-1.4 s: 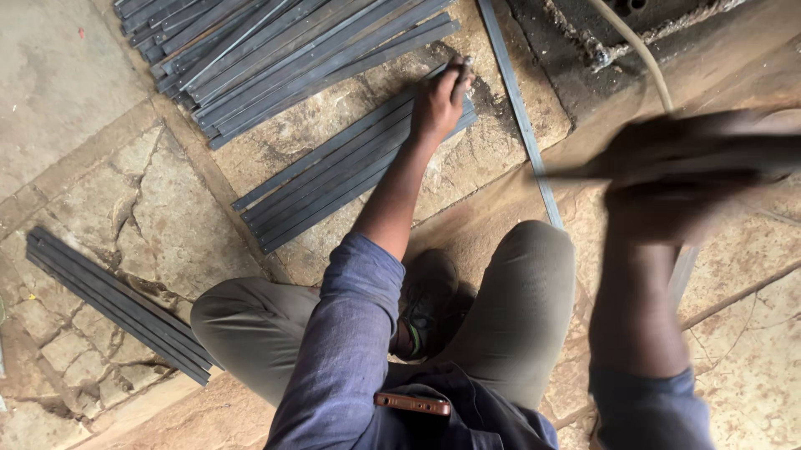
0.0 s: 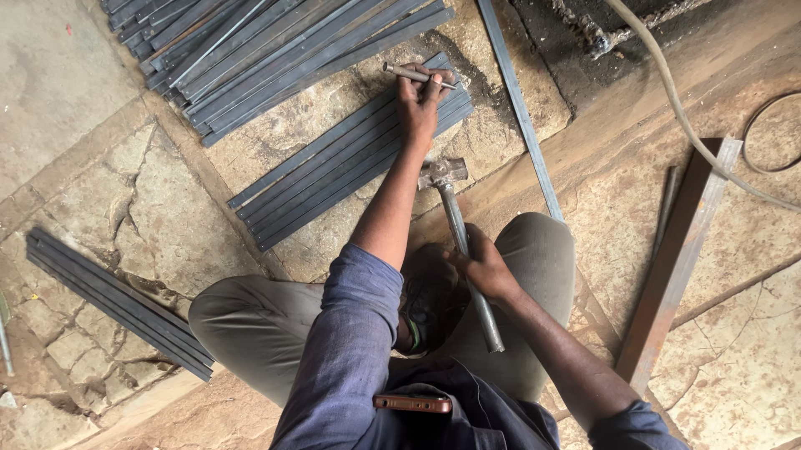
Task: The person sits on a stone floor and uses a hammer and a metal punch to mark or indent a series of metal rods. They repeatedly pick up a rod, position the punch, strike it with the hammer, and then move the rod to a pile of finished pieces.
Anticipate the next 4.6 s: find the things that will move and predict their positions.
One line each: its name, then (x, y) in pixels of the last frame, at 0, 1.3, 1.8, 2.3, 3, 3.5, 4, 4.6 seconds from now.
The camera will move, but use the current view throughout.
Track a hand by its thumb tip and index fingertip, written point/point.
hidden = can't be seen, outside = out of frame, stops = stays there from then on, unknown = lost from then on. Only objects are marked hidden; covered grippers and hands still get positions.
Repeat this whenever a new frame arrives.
steel-handled hammer: (457, 231) (652, 69) (497, 197) (458, 203) stops
metal punch: (419, 76) (462, 77) (403, 100) (374, 167) (353, 151) (416, 71) (419, 74) (424, 74)
left hand: (437, 77)/(427, 71) (467, 76)/(466, 74) (406, 101)/(403, 100) (386, 173)/(370, 158) (365, 144)/(360, 137) (427, 62)/(425, 61) (431, 68)/(427, 65) (439, 73)/(434, 69)
right hand: (446, 253)/(458, 228) (610, 78)/(587, 101) (487, 201)/(486, 216) (454, 201)/(448, 215) stops

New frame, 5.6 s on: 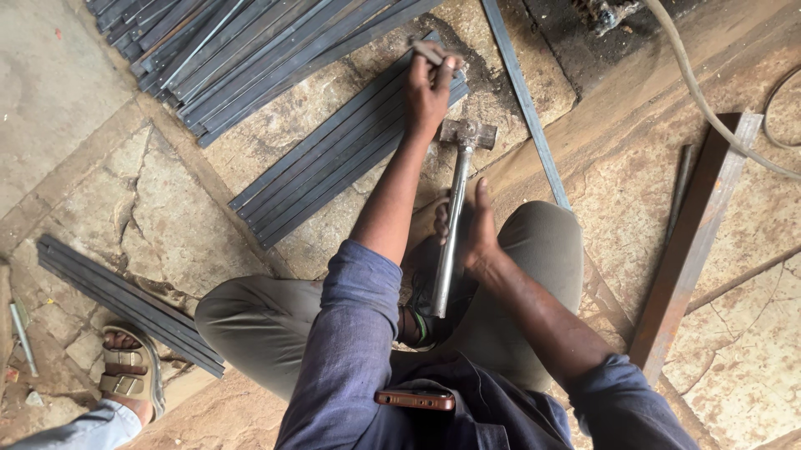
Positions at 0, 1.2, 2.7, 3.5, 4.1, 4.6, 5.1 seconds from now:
steel-handled hammer: (457, 194) (550, 148) (460, 226) (544, 99) (452, 234) (433, 262) (439, 298)
metal punch: (434, 58) (420, 64) (426, 73) (468, 77) (321, 188) (337, 283) (360, 277)
left hand: (449, 58)/(445, 53) (434, 57)/(435, 55) (443, 72)/(435, 65) (477, 73)/(477, 71) (337, 190)/(333, 183) (344, 273)/(348, 269) (370, 278)/(372, 278)
right hand: (486, 183)/(446, 201) (525, 165)/(528, 171) (446, 223)/(449, 239) (545, 121)/(557, 123) (438, 252)/(442, 248) (428, 274)/(422, 241) (435, 306)/(423, 294)

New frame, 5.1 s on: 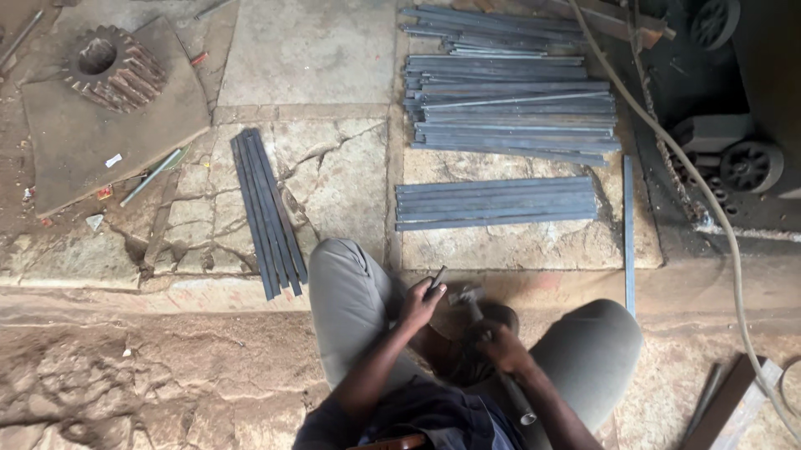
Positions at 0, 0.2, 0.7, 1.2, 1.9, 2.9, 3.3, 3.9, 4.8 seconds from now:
steel-handled hammer: (491, 340) (479, 342) (474, 361) (476, 345) (471, 351) stops
metal punch: (434, 283) (443, 282) (452, 287) (458, 286) hidden (454, 204) (433, 203) (391, 210) (384, 201)
set of flat steel strips: (496, 202) (496, 202) (496, 202) (496, 202) (494, 201) (491, 197) (469, 198) (429, 205) (421, 191)
left hand: (445, 288)/(440, 290) (454, 286)/(447, 293) (462, 290)/(455, 296) (467, 286)/(457, 297) (469, 266)/(443, 217) (461, 238)/(448, 193) (438, 238)/(427, 191) (395, 247)/(386, 200) (391, 238)/(377, 190)
right hand: (479, 346)/(472, 332) (463, 343)/(462, 330) (457, 353)/(458, 332) (494, 285)/(499, 259) (532, 221)/(542, 174) (525, 228)/(537, 179) (501, 231)/(517, 184) (458, 238)/(470, 193) (449, 224)/(460, 182)

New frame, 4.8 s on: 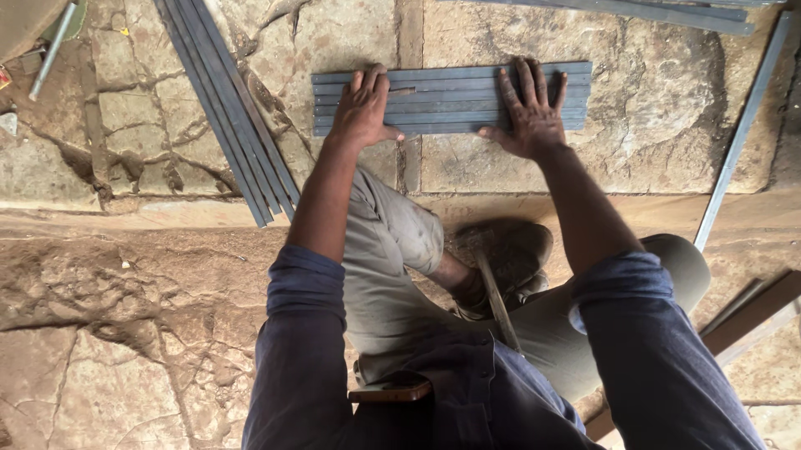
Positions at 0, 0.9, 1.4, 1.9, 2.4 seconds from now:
metal punch: (390, 91) (472, 233) (463, 205) (468, 197) (471, 197)
set of flat steel strips: (451, 100) (469, 116) stops
long flat steel strip: (742, 131) (740, 165) outside (626, 188) (612, 158)
left hand: (400, 144)/(381, 74) (488, 249)/(480, 237) (487, 215)/(481, 217) (489, 203)/(487, 206) (489, 201)/(488, 206)
right hand: (479, 133)/(502, 68) (691, 201)/(698, 188) outside (608, 190)/(616, 173) (593, 188)/(601, 169)

